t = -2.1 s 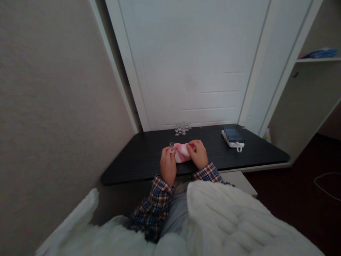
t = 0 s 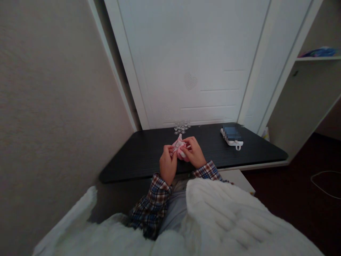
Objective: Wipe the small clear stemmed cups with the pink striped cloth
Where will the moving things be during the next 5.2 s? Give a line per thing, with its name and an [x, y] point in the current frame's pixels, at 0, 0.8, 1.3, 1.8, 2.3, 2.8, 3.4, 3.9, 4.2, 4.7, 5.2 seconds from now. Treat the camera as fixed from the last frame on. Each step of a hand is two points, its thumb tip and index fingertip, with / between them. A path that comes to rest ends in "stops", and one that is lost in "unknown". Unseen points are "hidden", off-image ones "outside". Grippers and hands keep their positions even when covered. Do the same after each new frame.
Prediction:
small clear stemmed cup: [175, 149] [180, 149] [176, 150] [177, 149] [177, 148] [177, 143] [179, 143] [175, 150] [174, 150] [177, 151] [177, 152]
left hand: [176, 152]/[175, 148] [185, 154]/[181, 150] [182, 152]/[179, 149] [178, 152]/[180, 148] [179, 153]/[181, 148] [177, 152]/[179, 149] [178, 152]/[180, 144] [175, 152]/[177, 149] [175, 152]/[177, 150] [177, 152]/[179, 149] [179, 154]/[182, 146]
right hand: [183, 148]/[182, 143] [191, 143]/[191, 143] [180, 152]/[177, 148] [181, 150]/[180, 146] [182, 149]/[182, 149] [181, 150]/[181, 149] [182, 151]/[180, 148] [180, 150]/[180, 150] [181, 149]/[181, 151] [179, 151]/[180, 153] [181, 150]/[183, 154]

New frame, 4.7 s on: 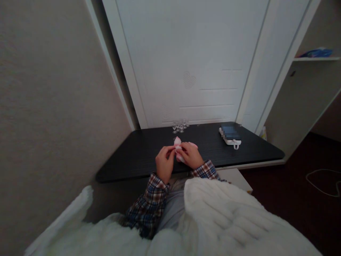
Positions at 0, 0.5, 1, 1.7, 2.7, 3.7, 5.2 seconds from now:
right hand: [177, 150]/[178, 152] [179, 150]/[181, 153] [179, 149]/[181, 153] [177, 150]/[179, 147] [189, 140]/[186, 145] [182, 144]/[182, 147] [180, 148]/[182, 153]

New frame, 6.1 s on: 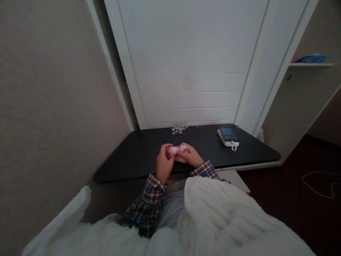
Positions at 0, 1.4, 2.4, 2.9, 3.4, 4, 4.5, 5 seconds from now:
right hand: [177, 152]/[179, 152] [180, 152]/[179, 152] [181, 151]/[180, 151] [180, 151]/[178, 150] [185, 146]/[183, 148] [184, 146]/[183, 147] [185, 145]/[182, 144] [189, 145]/[185, 144]

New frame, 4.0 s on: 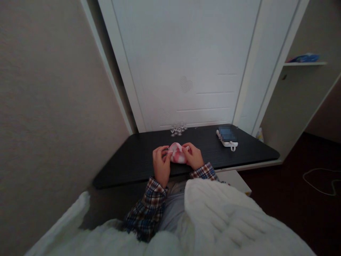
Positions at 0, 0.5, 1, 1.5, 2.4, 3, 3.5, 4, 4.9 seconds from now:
pink striped cloth: [178, 154] [178, 152] [182, 154] [182, 155] [184, 156] [181, 156] [183, 155] [183, 155] [187, 152]
small clear stemmed cup: [169, 153] [168, 154] [169, 154] [172, 155] [176, 154] [175, 155] [176, 153] stops
left hand: [171, 153]/[169, 147] [173, 154]/[169, 148] [174, 155]/[170, 149] [176, 156]/[173, 151] [181, 156]/[178, 152] [179, 156]/[177, 159] [178, 156]/[178, 150] [178, 155]/[175, 151] [177, 155]/[174, 150]
right hand: [184, 148]/[182, 148] [184, 147]/[181, 146] [188, 146]/[184, 146] [183, 147]/[181, 146] [186, 146]/[184, 150] [184, 148]/[181, 150] [185, 147]/[182, 148] [186, 147]/[181, 147] [193, 143]/[195, 144]

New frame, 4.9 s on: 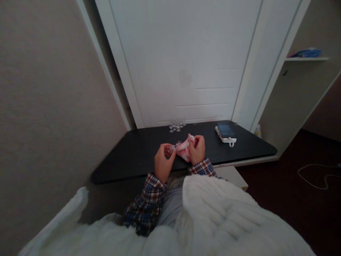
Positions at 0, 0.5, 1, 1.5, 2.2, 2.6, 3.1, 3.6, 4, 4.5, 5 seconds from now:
pink striped cloth: [185, 149] [186, 147] [179, 149] [181, 147] [183, 146] [183, 146] [180, 151] stops
right hand: [192, 139]/[193, 140] [194, 139]/[192, 139] [182, 144]/[177, 142] [179, 149]/[177, 143] [188, 141]/[185, 142] [190, 140]/[186, 145] [181, 145]/[176, 147] [178, 148]/[178, 148] [180, 146]/[180, 147] stops

